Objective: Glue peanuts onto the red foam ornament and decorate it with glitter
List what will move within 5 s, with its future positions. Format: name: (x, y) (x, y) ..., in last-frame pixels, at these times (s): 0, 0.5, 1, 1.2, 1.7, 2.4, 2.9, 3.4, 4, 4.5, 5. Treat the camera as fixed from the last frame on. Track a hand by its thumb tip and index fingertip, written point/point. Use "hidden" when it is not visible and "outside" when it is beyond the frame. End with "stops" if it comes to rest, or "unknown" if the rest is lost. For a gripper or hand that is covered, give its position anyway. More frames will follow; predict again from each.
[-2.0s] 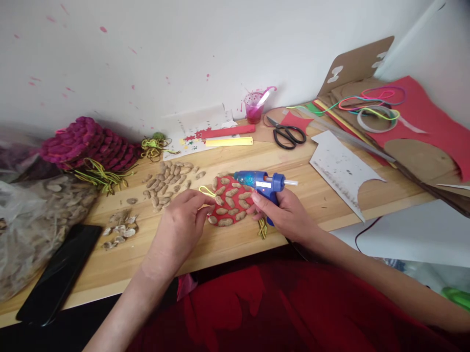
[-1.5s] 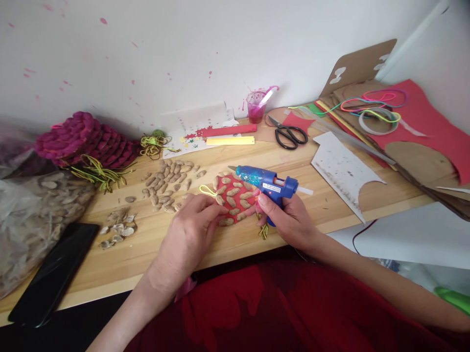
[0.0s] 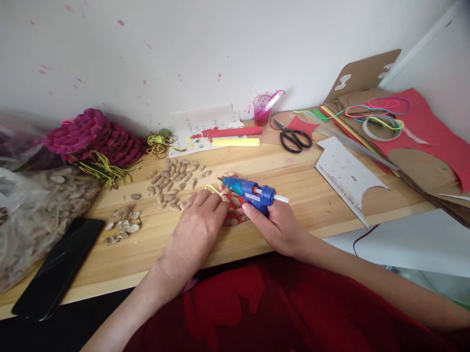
blue hot glue gun: (251, 194) (247, 198) (244, 202) (242, 201) (239, 205) (265, 217) (271, 221) (270, 220) (269, 220) (270, 218) (270, 217)
peanut shell half: hidden (208, 209) (196, 209) (195, 210) (195, 214) (202, 217) (205, 219) stops
left hand: (225, 213)/(227, 214) (207, 214)/(206, 209) (194, 214)/(197, 215) (193, 216)/(197, 216) (194, 219)/(195, 219) (199, 224)/(202, 223) (203, 224)/(205, 223) stops
right hand: (245, 207)/(236, 200) (241, 212)/(244, 216) (240, 216)/(237, 201) (239, 216)/(237, 204) (237, 218)/(237, 209) (257, 236)/(258, 247) (262, 240)/(265, 253) (262, 240)/(269, 256) (260, 240)/(273, 261) (260, 238)/(274, 259) (261, 236)/(273, 254)

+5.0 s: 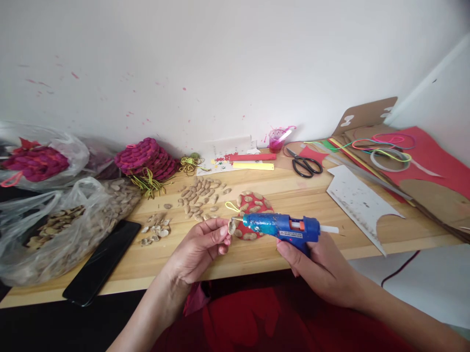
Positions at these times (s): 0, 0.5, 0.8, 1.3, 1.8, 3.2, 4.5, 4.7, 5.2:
blue hot glue gun: (286, 228) (285, 227) (285, 227) (285, 228) (283, 233) (287, 241) (291, 211) (288, 210) (283, 212)
peanut shell half: (231, 227) (230, 226) (230, 226) (231, 226) (228, 227) (229, 226) (238, 221) (241, 220) hidden
left hand: (231, 230)/(230, 228) (231, 230)/(230, 230) (229, 229)/(229, 231) (229, 230)/(229, 230) (229, 230)/(228, 229) (229, 230)/(226, 228) (238, 224)/(234, 219) (244, 226)/(247, 222) (244, 223)/(248, 224)
right hand: (279, 243)/(288, 261) (279, 241)/(289, 260) (279, 242)/(289, 260) (279, 242)/(292, 265) (278, 248)/(294, 271) (282, 258)/(300, 281) (285, 220)/(285, 236) (283, 216)/(280, 232) (279, 219)/(271, 229)

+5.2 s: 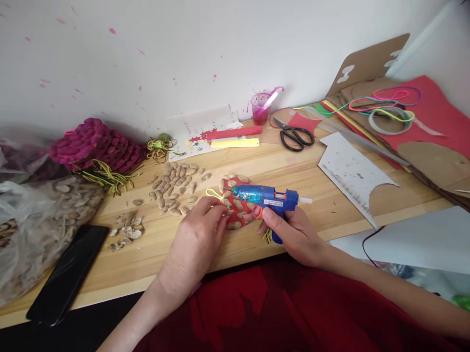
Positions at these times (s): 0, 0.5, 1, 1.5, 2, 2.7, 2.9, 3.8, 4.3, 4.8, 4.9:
blue hot glue gun: (267, 198) (267, 200) (266, 199) (266, 199) (265, 198) (265, 198) (265, 198) (283, 191) (293, 183) (289, 184) (289, 185)
left hand: (225, 214)/(229, 215) (226, 215)/(230, 215) (226, 215)/(229, 216) (226, 214)/(229, 216) (228, 214)/(230, 216) (205, 234)/(228, 213) (210, 234)/(231, 214) (217, 235)/(232, 216) stops
right hand: (263, 209)/(255, 218) (260, 211)/(253, 218) (260, 210)/(255, 221) (260, 210)/(255, 222) (258, 209)/(253, 218) (258, 209)/(252, 217) (258, 209)/(250, 215) (276, 198)/(264, 209) (287, 190)/(269, 197) stops

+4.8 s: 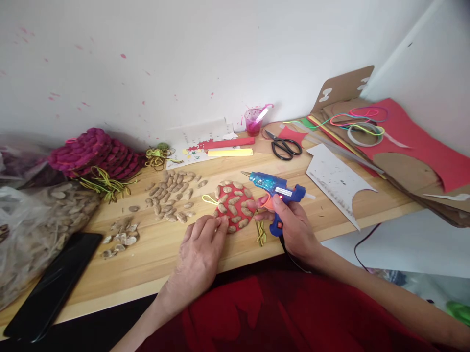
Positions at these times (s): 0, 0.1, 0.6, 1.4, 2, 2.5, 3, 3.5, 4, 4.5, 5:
blue hot glue gun: (278, 189) (278, 189) (276, 189) (277, 189) (255, 209) (246, 209) (260, 200) (246, 207) stops
left hand: (214, 238)/(227, 220) (213, 237)/(227, 220) (212, 237)/(227, 220) (200, 235)/(220, 215) (210, 233)/(226, 219) stops
right hand: (273, 194)/(260, 202) (273, 194)/(260, 202) (271, 195)/(259, 202) (270, 195)/(260, 205) (250, 222)/(240, 226) (242, 222)/(239, 228) (253, 210)/(245, 218) (241, 220)/(233, 217) (241, 220)/(233, 215) (240, 218)/(232, 211) (240, 218)/(234, 216)

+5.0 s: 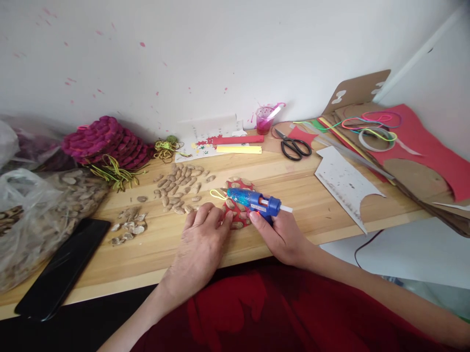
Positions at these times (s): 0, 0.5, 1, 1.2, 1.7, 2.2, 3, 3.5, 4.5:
blue hot glue gun: (255, 201) (285, 181) (291, 178) (290, 178) (288, 178) (295, 177) (287, 212) stops
peanut shell half: hidden hidden hidden hidden hidden (246, 187) (221, 208) stops
left hand: (219, 227)/(232, 214) (216, 222)/(232, 209) (246, 187)/(244, 189) (246, 187)/(243, 191) (246, 187)/(244, 192) (243, 188)/(243, 187) (222, 208)/(221, 209) stops
right hand: (250, 214)/(244, 212) (280, 186)/(269, 200) (287, 180)/(276, 195) (287, 181)/(275, 195) (285, 182)/(275, 194) (291, 181)/(279, 194) (285, 227)/(278, 253) (280, 229)/(277, 251) (281, 227)/(276, 247)

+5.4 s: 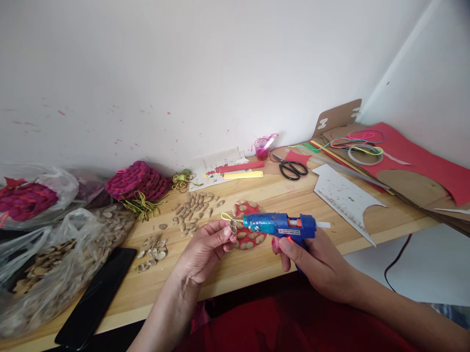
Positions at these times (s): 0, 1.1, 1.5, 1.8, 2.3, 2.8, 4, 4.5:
blue hot glue gun: (283, 226) (286, 234) (285, 235) (284, 235) (285, 235) (286, 235) (299, 199) (287, 197)
peanut shell half: (234, 227) (230, 232) (230, 233) (230, 233) (229, 232) (230, 232) (249, 210) hidden
left hand: (234, 229)/(232, 234) (230, 228)/(228, 226) (231, 228)/(229, 226) (231, 229)/(229, 226) (231, 228)/(228, 227) (231, 227)/(229, 227) (247, 210)/(248, 210) (247, 209)/(252, 210)
right hand: (279, 238)/(282, 259) (282, 247)/(292, 273) (280, 249)/(290, 271) (280, 248)/(290, 272) (281, 248)/(293, 274) (282, 247)/(294, 272) (296, 200)/(286, 212) (283, 198)/(277, 210)

